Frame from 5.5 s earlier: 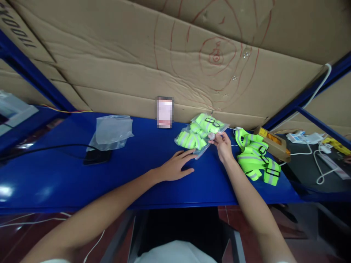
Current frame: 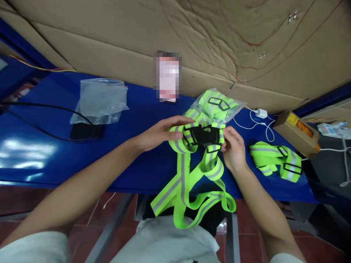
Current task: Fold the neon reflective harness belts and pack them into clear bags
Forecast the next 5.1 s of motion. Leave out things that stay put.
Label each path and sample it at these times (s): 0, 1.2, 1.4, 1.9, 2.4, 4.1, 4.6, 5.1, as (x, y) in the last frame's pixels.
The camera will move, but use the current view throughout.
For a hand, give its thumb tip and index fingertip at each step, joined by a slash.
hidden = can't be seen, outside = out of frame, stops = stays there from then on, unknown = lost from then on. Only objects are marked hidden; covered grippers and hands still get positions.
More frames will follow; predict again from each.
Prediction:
neon reflective harness belt: (195, 162) (190, 166) (191, 169) (193, 179) (209, 193) (211, 153) (192, 145) (198, 176)
left hand: (186, 137)/(194, 122) (187, 141)/(186, 140) (186, 143)/(188, 140) (194, 159)/(199, 150) (212, 194)/(214, 172) (44, 99)/(62, 104) unknown
right hand: (223, 129)/(224, 137) (211, 149)/(205, 132) (221, 139)/(206, 137) (208, 155)/(205, 148) (237, 172)/(230, 169) outside (346, 165)/(342, 167) (337, 167)/(333, 161)

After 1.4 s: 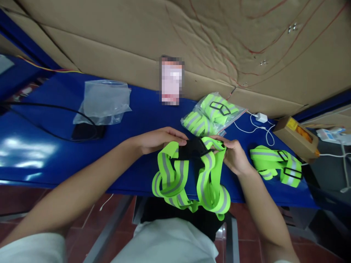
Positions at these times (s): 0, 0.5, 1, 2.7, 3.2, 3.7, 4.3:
neon reflective harness belt: (192, 172) (194, 182) (211, 196) (212, 157) (192, 148) (199, 179) (188, 163)
left hand: (188, 146)/(190, 143) (196, 162)/(201, 153) (214, 197)/(216, 175) (49, 100)/(67, 105) unknown
right hand: (222, 142)/(207, 140) (209, 158)/(206, 151) (238, 176)/(231, 173) outside (344, 170)/(341, 172) (336, 172)/(332, 166) (248, 181)/(247, 171)

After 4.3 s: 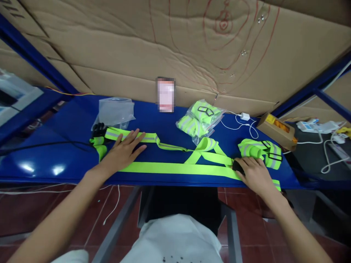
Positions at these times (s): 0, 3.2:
neon reflective harness belt: (184, 157) (198, 157)
left hand: (143, 147)/(145, 134) (112, 145)/(94, 128)
right hand: (237, 168)/(235, 160) (285, 151)/(291, 139)

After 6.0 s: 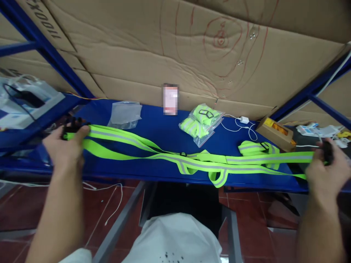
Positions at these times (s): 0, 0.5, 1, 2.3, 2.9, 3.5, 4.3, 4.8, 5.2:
neon reflective harness belt: (197, 161) (197, 160) (195, 156) (196, 156) (195, 152) (199, 140) (199, 124) (201, 119) (200, 125)
left hand: (91, 125)/(79, 126) (179, 130)/(192, 121) (179, 133)/(194, 121) (180, 128)/(195, 115) (182, 131)/(191, 114) (190, 105)/(204, 98) (193, 97)/(199, 104) (199, 98)/(203, 101) (205, 104)/(206, 101)
right hand: (307, 147)/(318, 135) (211, 141)/(204, 126) (207, 138)/(196, 124) (207, 132)/(194, 119) (199, 141)/(196, 125) (216, 100)/(211, 108) (211, 91)/(204, 97) (211, 90)/(206, 93) (207, 90)/(201, 95)

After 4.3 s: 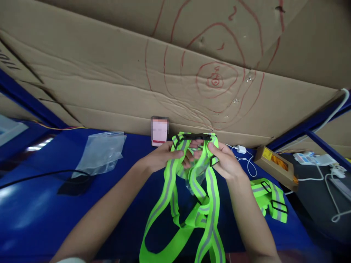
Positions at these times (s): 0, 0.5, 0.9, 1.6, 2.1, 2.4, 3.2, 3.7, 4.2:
neon reflective harness belt: (192, 194) (194, 181) (194, 185) (194, 183) (187, 182) (187, 182) (188, 172) (190, 172) (191, 168)
left hand: (184, 155)/(193, 155) (193, 148)/(198, 147) (200, 152)/(201, 145) (201, 161)/(211, 158) (195, 146)/(200, 148) (197, 153)/(202, 152) (194, 149)/(200, 149) (193, 150)/(204, 152) (185, 141)/(197, 145)
right hand: (207, 145)/(199, 147) (207, 142)/(201, 139) (202, 140)/(195, 139) (206, 145)/(204, 136) (209, 146)/(204, 130) (201, 149)/(195, 144) (211, 158)/(203, 136) (198, 149)/(199, 140) (198, 149)/(191, 144)

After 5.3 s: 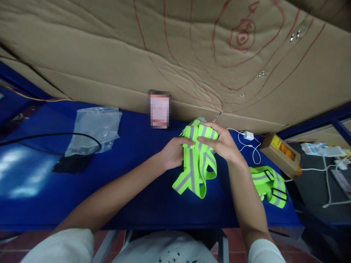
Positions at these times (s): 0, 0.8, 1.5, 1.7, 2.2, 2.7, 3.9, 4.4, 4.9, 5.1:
neon reflective harness belt: (196, 155) (183, 175) (184, 173) (184, 174) (182, 170) (182, 176) (182, 179) (179, 173) (181, 177) (183, 178)
left hand: (196, 144)/(206, 139) (178, 169)/(187, 161) (184, 178)/(185, 149) (191, 183)/(190, 155) (190, 177)/(191, 159) (191, 181)/(194, 164) (189, 185)/(192, 174) (179, 174)/(182, 151) (183, 191)/(189, 165) (185, 187)/(188, 155)
right hand: (197, 138)/(199, 128) (192, 178)/(188, 160) (189, 171)/(192, 153) (188, 171)/(193, 153) (190, 168)/(193, 148) (186, 178)/(185, 160) (187, 180)/(185, 168) (186, 190)/(180, 169) (181, 183)/(185, 153) (182, 179)/(183, 164)

